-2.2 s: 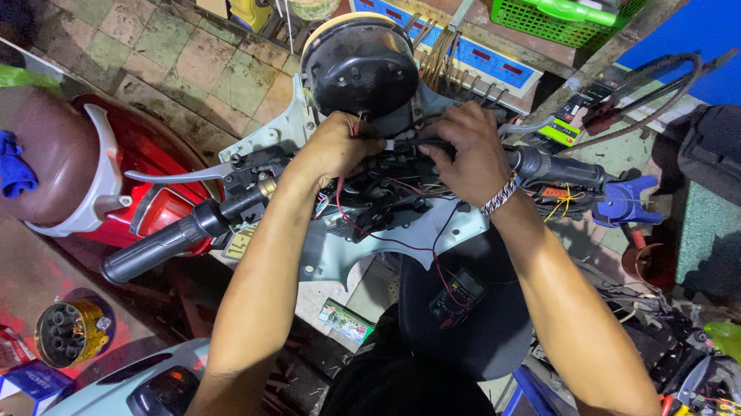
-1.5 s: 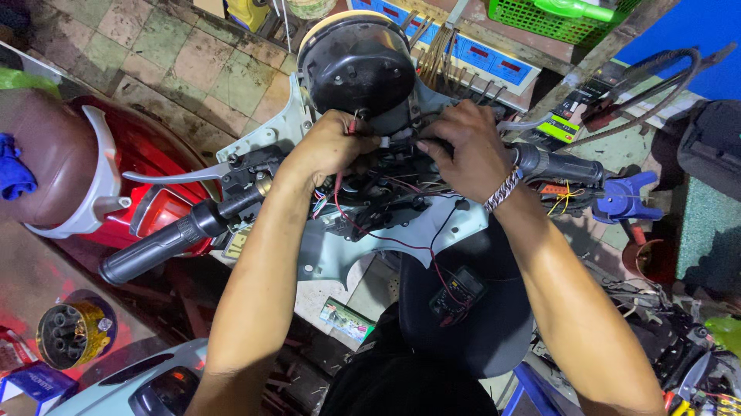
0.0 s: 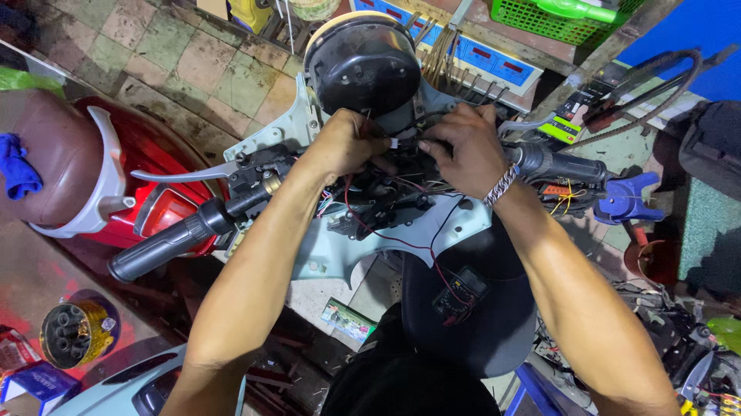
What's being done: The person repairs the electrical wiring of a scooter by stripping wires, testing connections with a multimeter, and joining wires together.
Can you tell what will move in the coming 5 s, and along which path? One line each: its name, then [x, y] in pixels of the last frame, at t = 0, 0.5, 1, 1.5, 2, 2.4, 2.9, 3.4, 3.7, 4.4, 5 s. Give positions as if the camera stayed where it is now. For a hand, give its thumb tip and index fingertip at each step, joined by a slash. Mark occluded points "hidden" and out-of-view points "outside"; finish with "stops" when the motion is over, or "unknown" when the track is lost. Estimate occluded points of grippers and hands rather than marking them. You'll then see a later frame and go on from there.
red test probe with lead: [360, 132] [328, 177] [458, 256] [596, 347] [634, 388] [650, 407] [636, 394] [631, 382] [629, 378] [606, 356] [344, 115]
left hand: [389, 144]/[390, 146] [357, 160]/[366, 168] [464, 253]/[473, 246] [616, 352]/[612, 348] [651, 399]/[642, 388] outside/[665, 405] [658, 411]/[652, 389] [654, 404]/[651, 386] [650, 400]/[646, 383] [641, 361]/[632, 351] [364, 124]/[364, 133]
right hand: [422, 150]/[426, 142] [434, 155]/[433, 144] [521, 203]/[535, 180] outside outside outside [664, 413]/[670, 405] [665, 410]/[671, 401] [665, 407]/[669, 398] [702, 408]/outside [429, 158]/[428, 137]

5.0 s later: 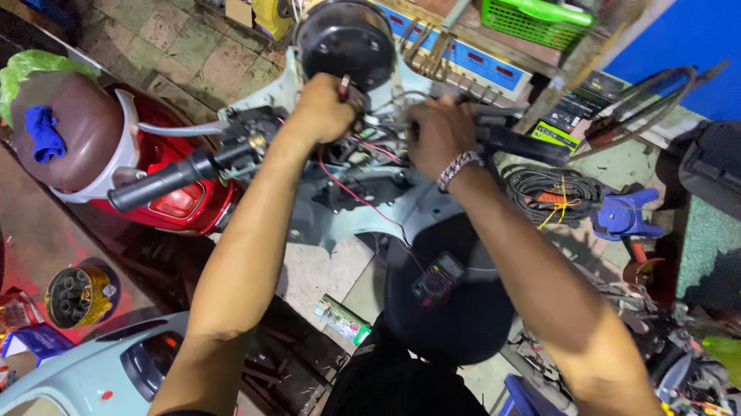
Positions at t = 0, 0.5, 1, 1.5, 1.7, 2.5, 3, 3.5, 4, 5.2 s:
red test probe with lead: [343, 90] [342, 104] [339, 102] [344, 98] [344, 99] [349, 97] [346, 91] [375, 219] [532, 346] [568, 374]
left hand: [359, 100]/[358, 108] [364, 108]/[369, 115] [367, 108]/[370, 111] [369, 109]/[370, 114] [369, 109]/[370, 115] [373, 108]/[372, 114] [369, 95]/[366, 105] [380, 202]/[390, 213] [551, 351]/[548, 348] [586, 383]/[581, 388]
right hand: [410, 129]/[410, 111] [400, 108]/[402, 99] [405, 105]/[411, 102] [403, 113]/[404, 106] [405, 115]/[406, 105] [405, 117]/[406, 107] [405, 114]/[408, 108] [490, 198]/[492, 184] [567, 407]/[564, 403] outside/[666, 408]

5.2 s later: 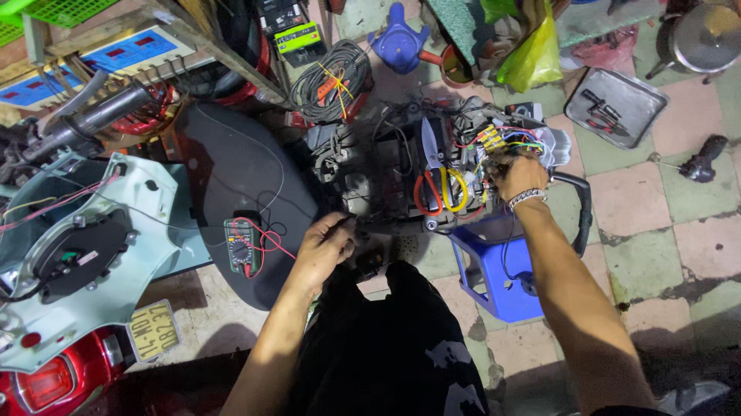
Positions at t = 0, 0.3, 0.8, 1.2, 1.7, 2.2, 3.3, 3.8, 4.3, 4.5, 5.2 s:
red test probe with lead: [335, 230] [329, 232] [333, 233] [370, 212] [379, 201] [377, 199] [371, 199] [295, 222] [172, 266] [150, 265] [126, 265]
left hand: [353, 223]/[357, 228] [349, 224]/[354, 226] [352, 224]/[360, 224] [390, 209]/[389, 201] [397, 198]/[397, 188] [396, 195]/[398, 185] [391, 193]/[392, 184] [309, 210]/[307, 204] [173, 251]/[174, 244] [148, 253]/[153, 245] [123, 254]/[127, 246]
right hand: [498, 174]/[498, 157] [501, 163]/[500, 156] [495, 163]/[496, 159] [448, 189]/[448, 182] [414, 195]/[417, 187] [409, 197]/[408, 188] [408, 196]/[408, 188] [388, 184]/[396, 156] [182, 215]/[182, 199] [78, 194]/[61, 175] [42, 208]/[18, 205]

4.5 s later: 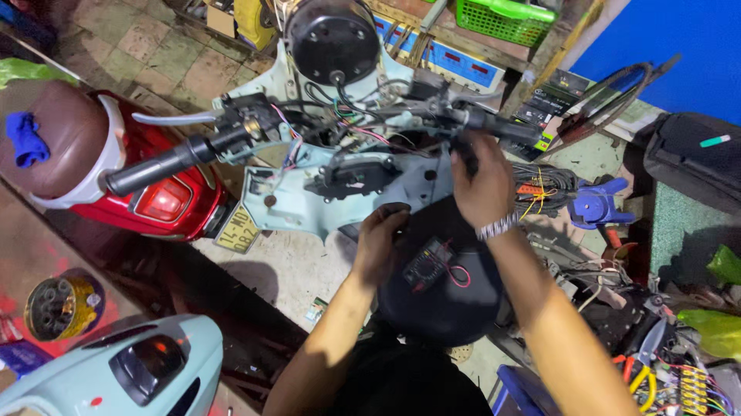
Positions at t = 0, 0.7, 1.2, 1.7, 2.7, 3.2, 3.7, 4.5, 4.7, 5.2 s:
green and black digital multimeter: [426, 265] [426, 265] [426, 265] [426, 265] [348, 347] outside outside hidden hidden hidden
red test probe with lead: [391, 222] [376, 206] [373, 212] [399, 248] [343, 389] outside hidden hidden hidden hidden
left hand: [403, 214]/[407, 210] [386, 198]/[392, 195] [383, 202]/[389, 201] [404, 246]/[409, 238] [370, 379]/[357, 359] outside outside [459, 406]/[461, 382] outside/[506, 395] outside/[562, 408]
right hand: [456, 156]/[462, 136] [381, 123]/[369, 107] [360, 107]/[360, 92] [481, 169]/[488, 152] [383, 337]/[374, 337] outside outside [478, 403]/[471, 393] [513, 400]/[504, 390] outside

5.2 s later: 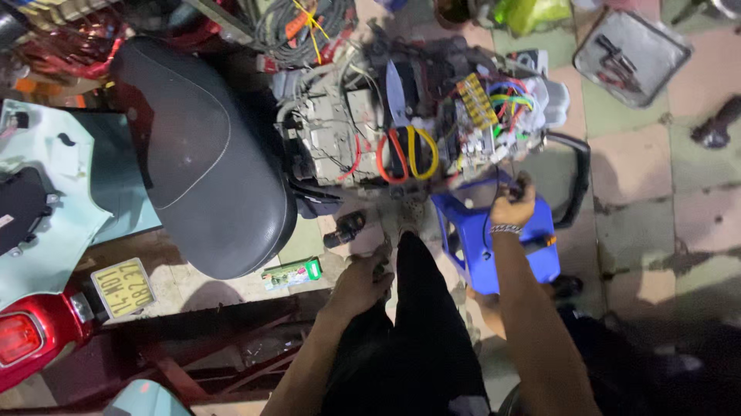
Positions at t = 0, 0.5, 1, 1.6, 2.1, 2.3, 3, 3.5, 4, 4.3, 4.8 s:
black and amber turn signal with cable: [538, 244] [538, 244] [538, 244] [538, 244] [538, 244] [538, 244] [538, 244] [538, 244] [538, 244] [530, 234] [448, 269]
left hand: [389, 277]/[386, 249] [402, 265]/[393, 256] [485, 181]/[475, 176] [497, 155]/[494, 153] [488, 156]/[485, 154] [488, 149]/[485, 153] [484, 153]/[480, 157] [490, 148]/[487, 157] [465, 164]/[462, 159] [474, 244]/[487, 220] [459, 280]/[469, 269]
right hand: [508, 185]/[516, 176] [513, 174]/[515, 179] [506, 169]/[509, 168] [509, 152]/[509, 148] [496, 155]/[494, 152] [496, 155]/[494, 154] [498, 160]/[500, 155] [492, 163]/[488, 170] [483, 201]/[480, 204] [515, 224]/[509, 223] [487, 357]/[480, 350]

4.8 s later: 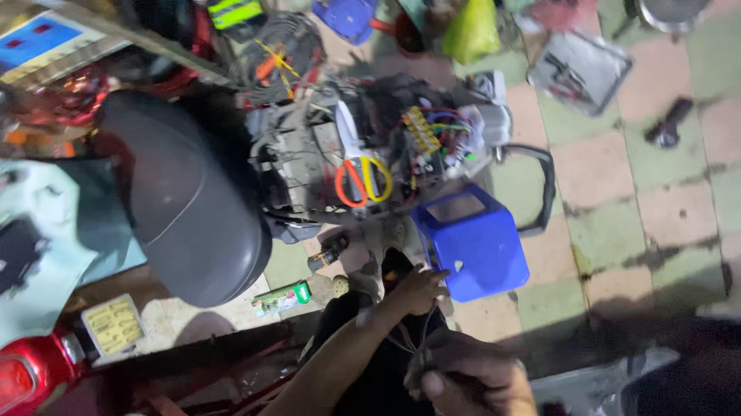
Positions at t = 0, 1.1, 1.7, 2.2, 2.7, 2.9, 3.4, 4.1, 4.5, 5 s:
black and amber turn signal with cable: [428, 289] [199, 293] [195, 273] [202, 257] [209, 260] stops
left hand: [439, 300]/[448, 288] [226, 239]/[234, 249] [218, 249]/[227, 260] [215, 237]/[223, 243] outside outside outside outside stops
right hand: [427, 375]/[422, 368] outside outside outside outside outside outside outside outside outside

